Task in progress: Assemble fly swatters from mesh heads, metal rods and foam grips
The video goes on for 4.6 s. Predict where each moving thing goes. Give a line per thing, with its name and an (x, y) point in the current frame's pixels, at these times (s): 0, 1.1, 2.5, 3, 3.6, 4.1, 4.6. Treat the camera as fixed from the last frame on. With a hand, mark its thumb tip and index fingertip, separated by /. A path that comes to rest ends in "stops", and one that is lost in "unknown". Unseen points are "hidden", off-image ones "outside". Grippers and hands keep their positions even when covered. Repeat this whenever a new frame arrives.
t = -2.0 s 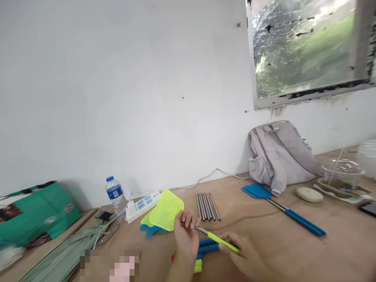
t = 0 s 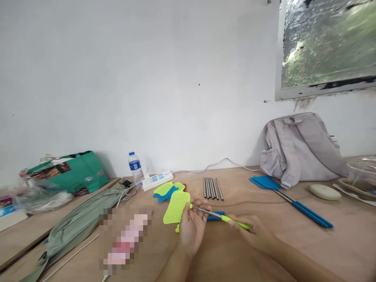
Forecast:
neon yellow mesh swatter head: (176, 207) (206, 181) (206, 179) (202, 185) (188, 183) (180, 222) (178, 237)
telescopic rod with yellow grip: (222, 218) (222, 238) (219, 248) (216, 246) (224, 231) (225, 236) (231, 238)
left hand: (190, 201)/(197, 200) (221, 214)/(226, 220) (227, 218)/(227, 235) (221, 227)/(218, 229) (200, 205)/(198, 199) (184, 225)/(180, 218) (181, 239)/(175, 228)
right hand: (231, 224)/(235, 236) (216, 231)/(211, 230) (215, 187)/(216, 193) (212, 201)/(209, 206) (203, 192)/(207, 201) (200, 232)/(200, 231) (213, 240)/(203, 234)

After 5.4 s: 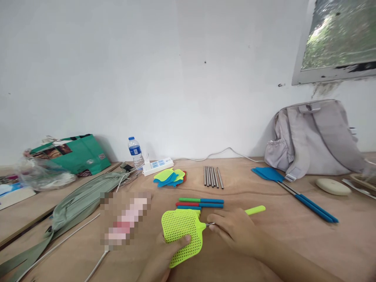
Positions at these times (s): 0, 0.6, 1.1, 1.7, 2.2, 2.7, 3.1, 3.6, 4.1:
neon yellow mesh swatter head: (183, 235) (184, 228) (182, 226) (180, 227) (190, 209) (189, 222) (175, 199) (152, 196) (135, 192)
telescopic rod with yellow grip: (236, 217) (238, 222) (238, 216) (239, 223) (248, 217) (250, 204) (243, 203) (232, 196) (240, 188)
left hand: (192, 234)/(188, 220) (193, 232)/(189, 219) (193, 227)/(190, 214) (190, 230)/(188, 217) (191, 202)/(183, 180) (216, 214)/(212, 218) (201, 203)/(197, 208) (174, 198)/(174, 204) (157, 195)/(160, 196)
right hand: (213, 226)/(212, 231) (214, 227)/(213, 233) (221, 224)/(224, 223) (218, 230)/(217, 232) (225, 217)/(224, 218) (231, 212)/(220, 207) (237, 207)/(225, 202) (254, 199)/(245, 197) (300, 187)/(283, 183)

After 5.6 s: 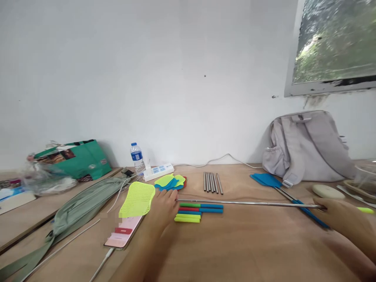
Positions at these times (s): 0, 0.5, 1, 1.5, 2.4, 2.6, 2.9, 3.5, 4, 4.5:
neon yellow mesh swatter head: (137, 200) (146, 199) (154, 198) (169, 199) (175, 200) (156, 193) (169, 197) (177, 202) stops
telescopic rod with yellow grip: (267, 204) hidden hidden hidden (267, 204) (262, 195) (264, 195) (267, 195) (269, 199) (270, 204)
left hand: (175, 198)/(176, 199) (145, 183)/(133, 179) (160, 192)/(159, 187) (172, 194)/(169, 189) (175, 192)/(172, 186) (164, 188)/(160, 183) (173, 190)/(172, 185) (179, 194)/(180, 190) (182, 195)/(178, 190) (178, 194)/(178, 190)

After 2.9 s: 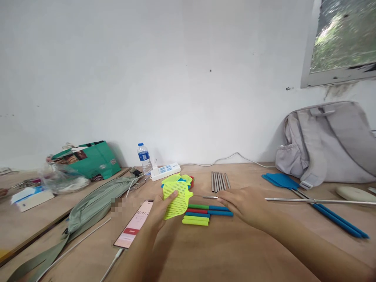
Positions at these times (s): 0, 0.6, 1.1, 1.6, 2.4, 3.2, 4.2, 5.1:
neon yellow mesh swatter head: (176, 199) (184, 205) (186, 205) (187, 205) (162, 186) (137, 187) (133, 184) (129, 191)
telescopic rod with yellow grip: (282, 200) (285, 200) (287, 204) (289, 209) (290, 208) (250, 206) (260, 202) (237, 195)
left hand: (179, 192)/(178, 186) (186, 196)/(187, 191) (189, 197)/(185, 191) (185, 196)/(185, 191) (179, 186)/(184, 188) (153, 186)/(154, 190) (148, 184)/(150, 187) (143, 188)/(144, 192)
right hand: (222, 201)/(219, 201) (219, 204)/(215, 200) (219, 207)/(212, 203) (217, 207)/(208, 203) (213, 198)/(206, 194) (261, 211)/(258, 214) (282, 212)/(282, 215) (316, 202)/(313, 200)

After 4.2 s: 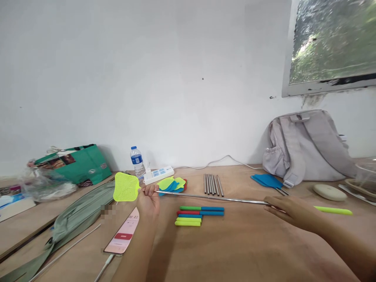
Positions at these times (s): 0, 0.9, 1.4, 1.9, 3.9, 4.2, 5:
neon yellow mesh swatter head: (126, 187) (122, 195) (131, 187) (150, 199) (196, 199) (201, 201) (203, 203)
telescopic rod with yellow grip: (247, 201) (227, 195) (239, 194) (261, 197) hidden (259, 199) (248, 202)
left hand: (141, 187)/(143, 191) (136, 192)/(137, 195) (137, 185)/(141, 180) (149, 195)/(146, 186) (198, 196)/(186, 182) (203, 198)/(188, 183) (205, 200)/(192, 184)
right hand: (267, 209)/(267, 212) (296, 199)/(293, 197) (308, 189)/(321, 200) (355, 186)/(364, 193) unknown

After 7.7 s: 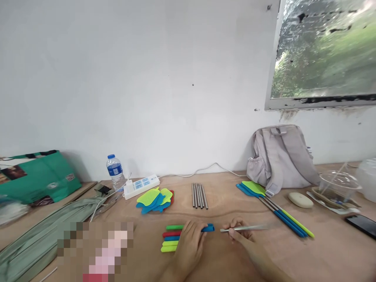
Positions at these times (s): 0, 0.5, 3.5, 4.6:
short metal rod: (244, 228) (250, 236) (229, 226) (232, 226)
blue foam grip: (203, 229) (211, 236) (223, 237) (223, 241)
left hand: (204, 234)/(209, 229) (210, 247)/(215, 241) (229, 251)/(228, 238) (152, 215)/(160, 206)
right hand: (231, 232)/(232, 230) (244, 232)/(234, 240) (220, 219)/(225, 234) (224, 217)/(228, 232)

